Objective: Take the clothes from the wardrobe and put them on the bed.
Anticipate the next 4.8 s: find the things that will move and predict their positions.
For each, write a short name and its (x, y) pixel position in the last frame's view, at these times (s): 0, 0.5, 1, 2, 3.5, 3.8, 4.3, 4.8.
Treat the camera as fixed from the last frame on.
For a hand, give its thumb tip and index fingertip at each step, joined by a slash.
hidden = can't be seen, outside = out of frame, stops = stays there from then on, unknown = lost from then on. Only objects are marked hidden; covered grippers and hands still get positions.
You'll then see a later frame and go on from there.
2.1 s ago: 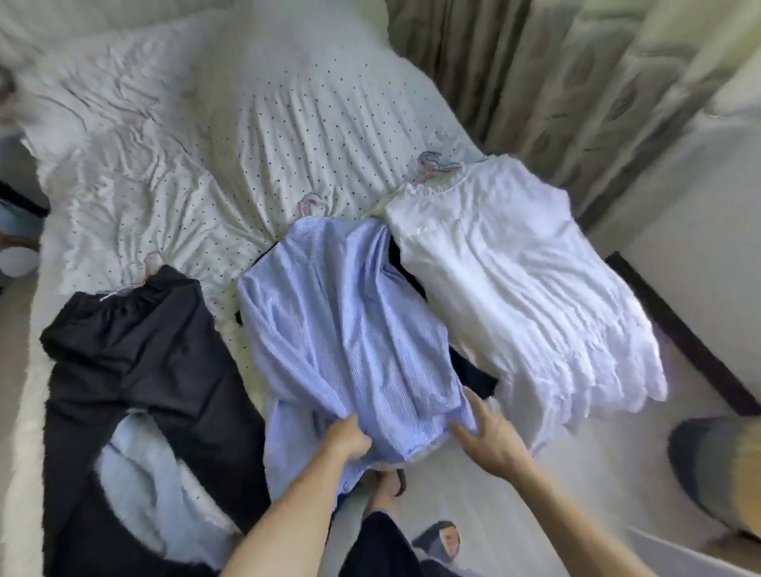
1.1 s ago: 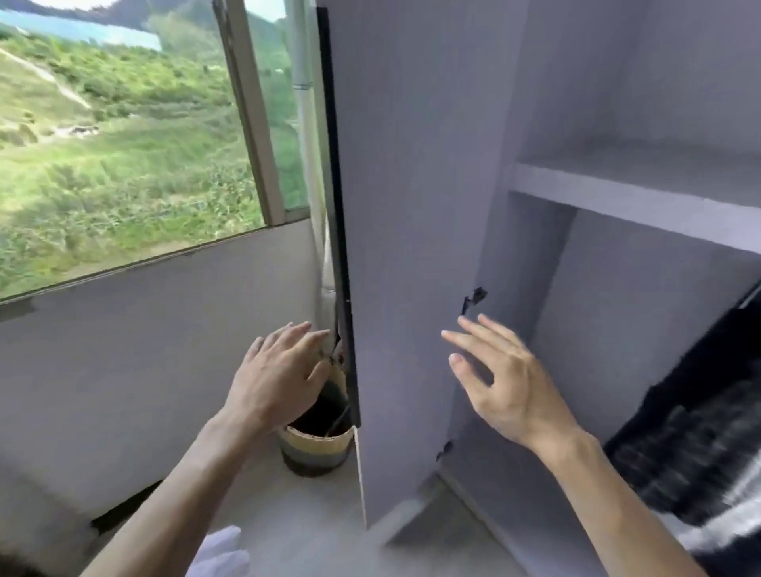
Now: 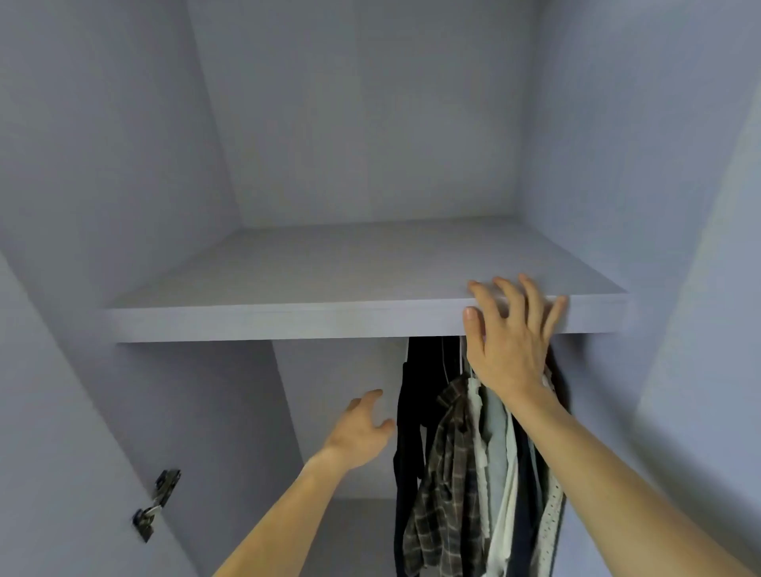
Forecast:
black long-sleeved top on hanger: (411, 440) (411, 440) (402, 454) outside hidden hidden hidden hidden
left hand: (392, 416)/(381, 386) (412, 372)/(397, 351) (391, 349)/(398, 348) outside unknown
right hand: (476, 307)/(479, 286) (474, 303)/(481, 277) (475, 304)/(483, 280) outside unknown

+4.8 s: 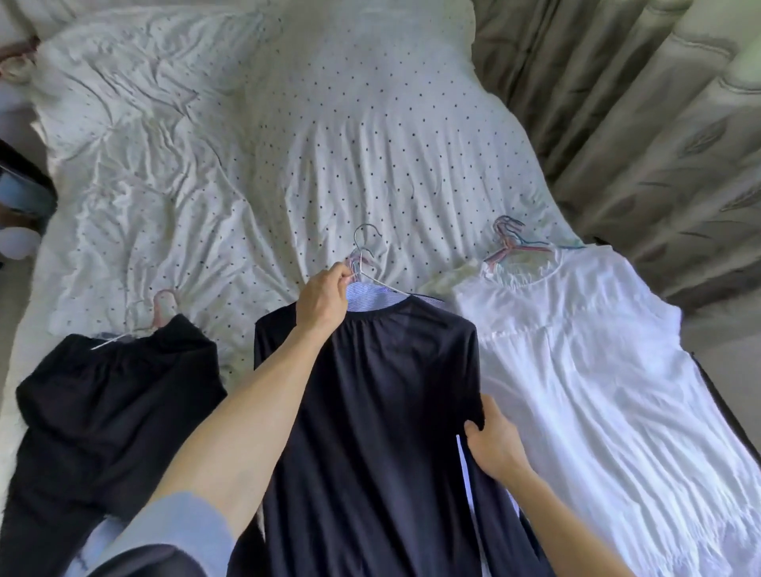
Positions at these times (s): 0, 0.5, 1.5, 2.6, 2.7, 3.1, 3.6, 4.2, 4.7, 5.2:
black long-sleeved top on hanger: (375, 440) (367, 450) (364, 351) stops
left hand: (343, 276)/(345, 277) (346, 298)/(344, 292) outside unknown
right hand: (475, 423)/(470, 401) (434, 449)/(446, 407) outside unknown

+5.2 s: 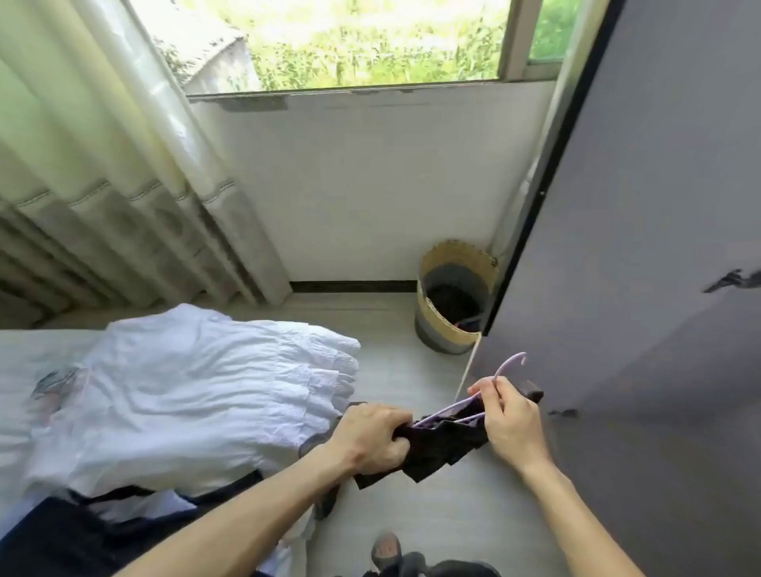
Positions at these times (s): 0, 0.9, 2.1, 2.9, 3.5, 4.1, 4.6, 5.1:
plaid pleated skirt on hanger: (434, 446) outside outside outside outside outside outside outside
left hand: (402, 439)/(398, 433) outside outside outside outside outside outside outside
right hand: (486, 384)/(471, 400) outside outside outside outside outside outside outside

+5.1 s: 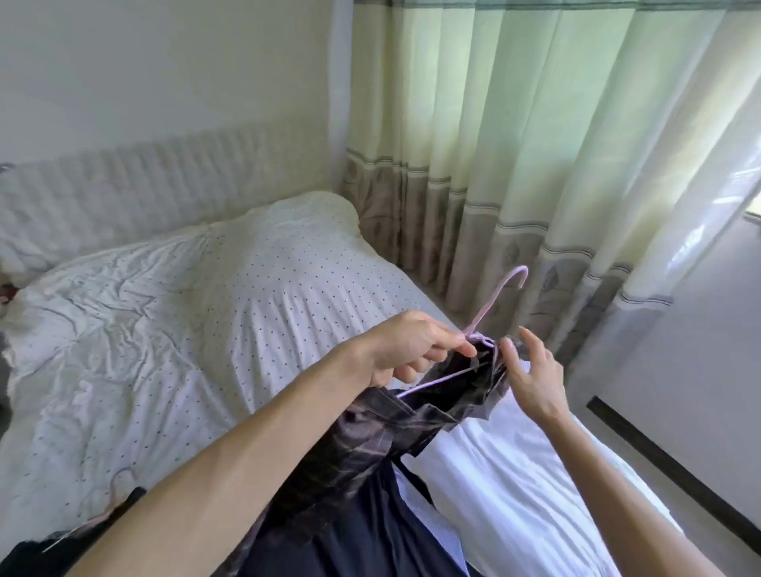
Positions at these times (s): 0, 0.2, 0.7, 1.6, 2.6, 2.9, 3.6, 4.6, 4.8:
plaid pleated skirt on hanger: (369, 434) (467, 443) (500, 391) (478, 419) (622, 497) stops
left hand: (461, 335)/(469, 355) (540, 324)/(552, 342) (456, 315)/(444, 299) (398, 471)/(410, 483) (639, 495)/(644, 448) outside unknown
right hand: (503, 341)/(514, 332) (600, 340)/(590, 342) (532, 367)/(532, 354) (518, 408)/(518, 406) outside unknown

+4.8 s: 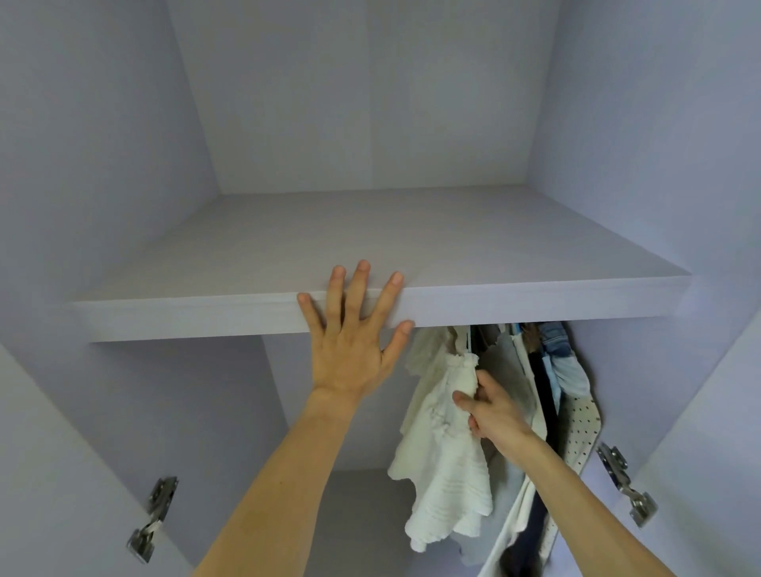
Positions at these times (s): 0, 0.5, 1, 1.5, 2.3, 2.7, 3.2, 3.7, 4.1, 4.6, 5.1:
cream ruffled skirt on hanger: (446, 446) (415, 525) outside hidden hidden hidden hidden hidden hidden hidden hidden
left hand: (404, 319)/(391, 270) (373, 432)/(365, 384) outside unknown
right hand: (454, 395)/(454, 383) (408, 551)/(411, 523) outside outside unknown

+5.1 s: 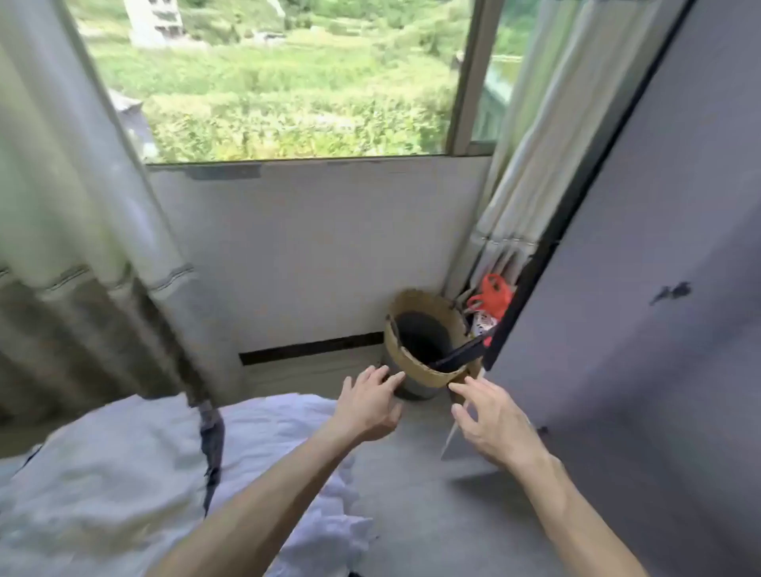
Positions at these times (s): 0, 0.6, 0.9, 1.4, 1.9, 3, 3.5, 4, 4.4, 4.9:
light grey garment on hanger: hidden outside outside outside outside outside outside (583, 468) (450, 472) outside
left hand: (400, 403)/(403, 369) outside outside outside outside outside outside (643, 426)/(647, 428) (470, 442)/(478, 447) outside
right hand: (456, 405)/(450, 382) outside outside outside outside outside outside (668, 422)/(675, 436) (476, 376)/(481, 392) outside/(413, 571)

